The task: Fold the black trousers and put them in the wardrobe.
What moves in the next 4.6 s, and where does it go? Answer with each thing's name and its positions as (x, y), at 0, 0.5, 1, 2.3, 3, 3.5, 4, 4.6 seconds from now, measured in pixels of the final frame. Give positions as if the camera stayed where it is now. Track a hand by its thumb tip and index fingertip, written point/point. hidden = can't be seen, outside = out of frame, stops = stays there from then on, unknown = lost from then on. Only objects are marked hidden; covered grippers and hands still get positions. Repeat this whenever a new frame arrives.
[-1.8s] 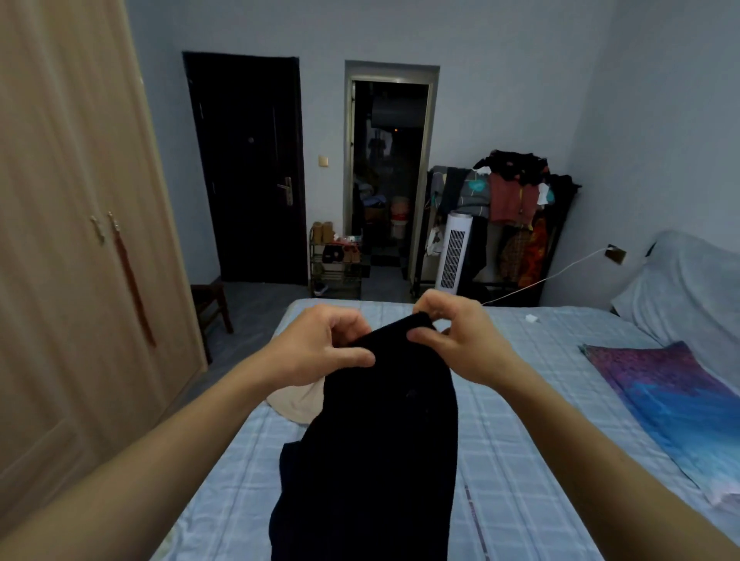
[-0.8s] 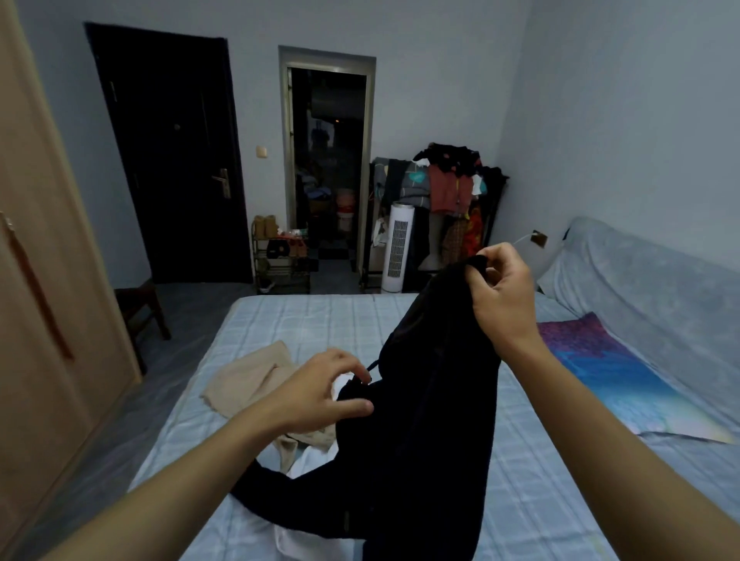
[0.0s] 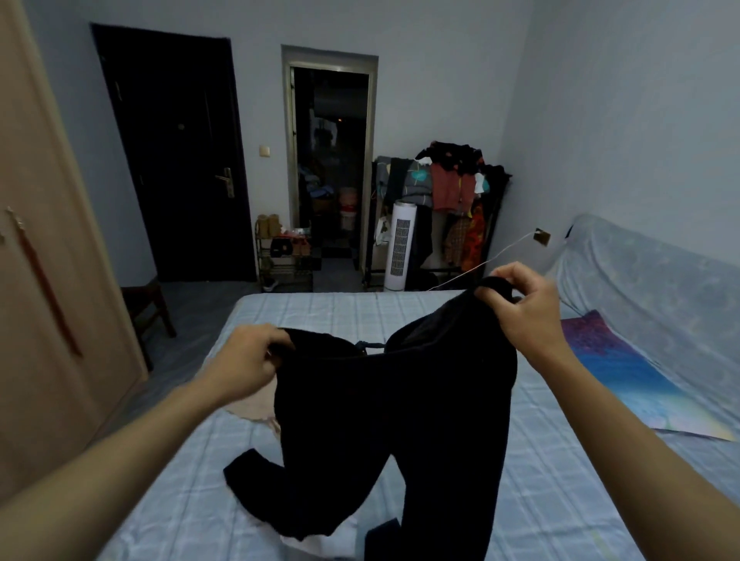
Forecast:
black drawstring trousers: (399, 422) (342, 419) (355, 481) outside outside outside outside hidden
left hand: (274, 361)/(295, 352) (252, 328)/(247, 304) (216, 332)/(223, 336) outside outside outside/(128, 498) unknown
right hand: (479, 288)/(485, 285) (467, 344)/(479, 349) (451, 423)/(448, 437) (423, 478)/(442, 470) outside outside unknown

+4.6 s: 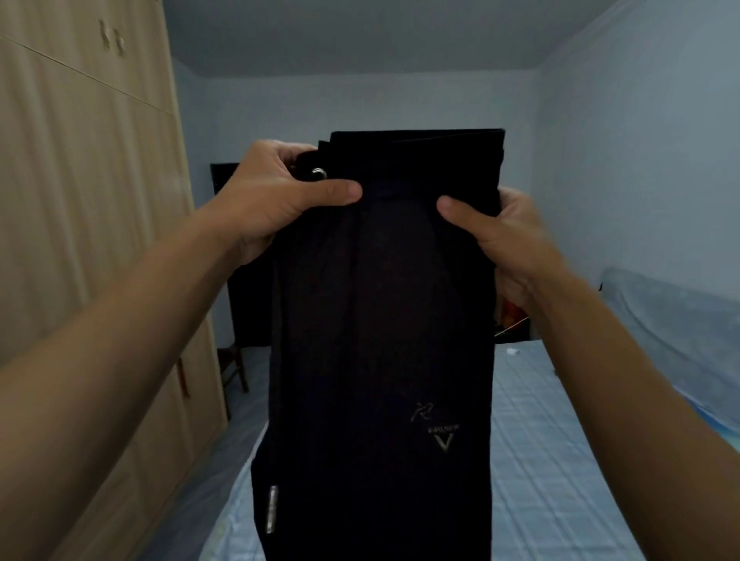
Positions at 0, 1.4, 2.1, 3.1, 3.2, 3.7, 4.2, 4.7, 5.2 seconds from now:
black drawstring trousers: (384, 370) (384, 399) (393, 508) (393, 542) (393, 534) (394, 517) (392, 483) (399, 383) (416, 509)
left hand: (358, 197)/(350, 178) (372, 367)/(370, 355) outside/(382, 541) (373, 517)/(365, 504) (374, 503)/(366, 489) (388, 480)/(371, 462) (381, 447)/(385, 438) (388, 368)/(385, 363) (398, 539)/(402, 526)
right hand: (438, 203)/(442, 193) (405, 364)/(406, 356) (425, 559)/(421, 547) (410, 531)/(425, 521) (408, 517)/(424, 508) (401, 478)/(423, 466) (405, 450)/(406, 440) (413, 370)/(416, 363) (440, 542)/(441, 522)

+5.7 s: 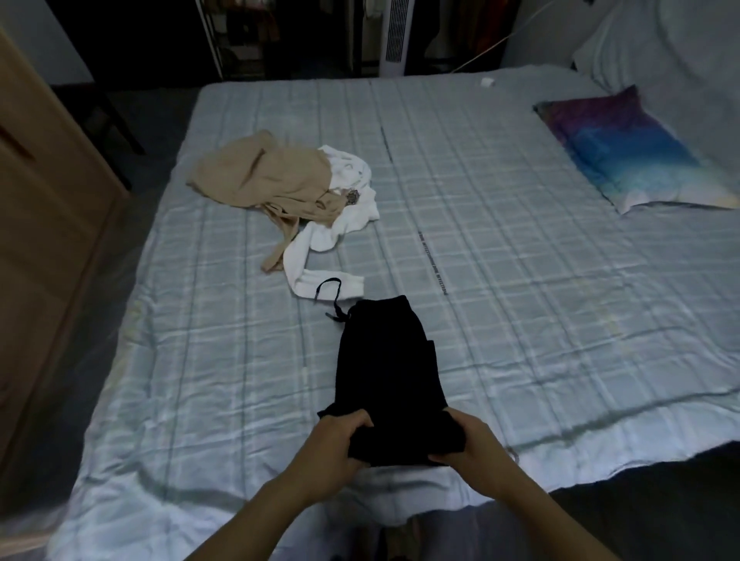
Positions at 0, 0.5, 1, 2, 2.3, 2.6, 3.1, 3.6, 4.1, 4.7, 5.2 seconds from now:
black drawstring trousers: (387, 382) (393, 364) (391, 358) (380, 365) (380, 365) (381, 361) (374, 357) (324, 351) (232, 333) hidden hidden
left hand: (375, 453)/(375, 444) (368, 377)/(364, 358) (363, 334)/(351, 319) (381, 364)/(374, 336) (371, 425)/(368, 383) (336, 427)/(358, 392) (324, 355)/(337, 337) (217, 317)/(231, 306) (7, 305)/(34, 278) unknown
right hand: (428, 455)/(427, 431) (424, 376)/(429, 352) (418, 340)/(430, 315) (388, 364)/(394, 337) (387, 426)/(392, 383) (416, 417)/(401, 389) (414, 332)/(399, 320) (385, 304)/(375, 290) (282, 230)/(264, 212) unknown

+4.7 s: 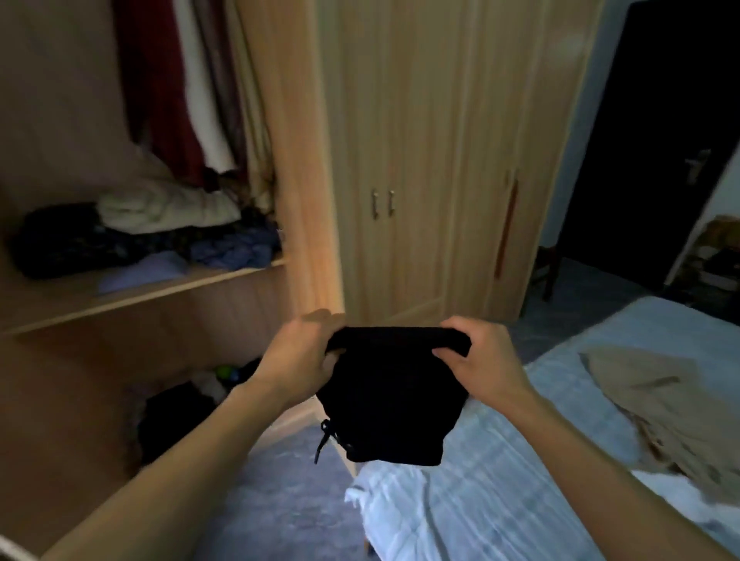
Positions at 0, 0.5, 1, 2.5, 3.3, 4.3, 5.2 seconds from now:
black drawstring trousers: (393, 393) (184, 355) (130, 320) (170, 387) (245, 393) (242, 387) (242, 387)
left hand: (337, 349)/(347, 337) (118, 337)/(108, 307) (68, 309)/(59, 304) (144, 384)/(139, 381) (222, 385)/(211, 380) (232, 386)/(225, 382) (190, 345)/(185, 345)
right hand: (435, 351)/(434, 339) (218, 305)/(220, 292) (154, 279)/(164, 263) (181, 365)/(184, 360) (245, 369)/(256, 358) (236, 384)/(240, 374) (196, 325)/(207, 322)

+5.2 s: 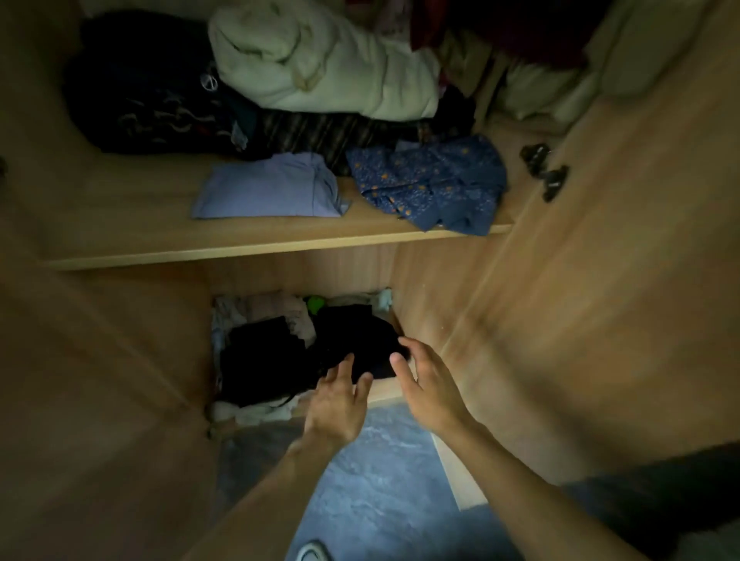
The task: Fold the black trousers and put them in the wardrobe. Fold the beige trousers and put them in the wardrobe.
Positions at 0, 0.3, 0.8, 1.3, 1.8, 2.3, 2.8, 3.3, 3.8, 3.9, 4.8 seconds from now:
left hand: (367, 374)/(349, 355) (413, 475)/(386, 441) outside/(578, 551) outside unknown
right hand: (395, 354)/(400, 337) (469, 469)/(467, 419) outside unknown

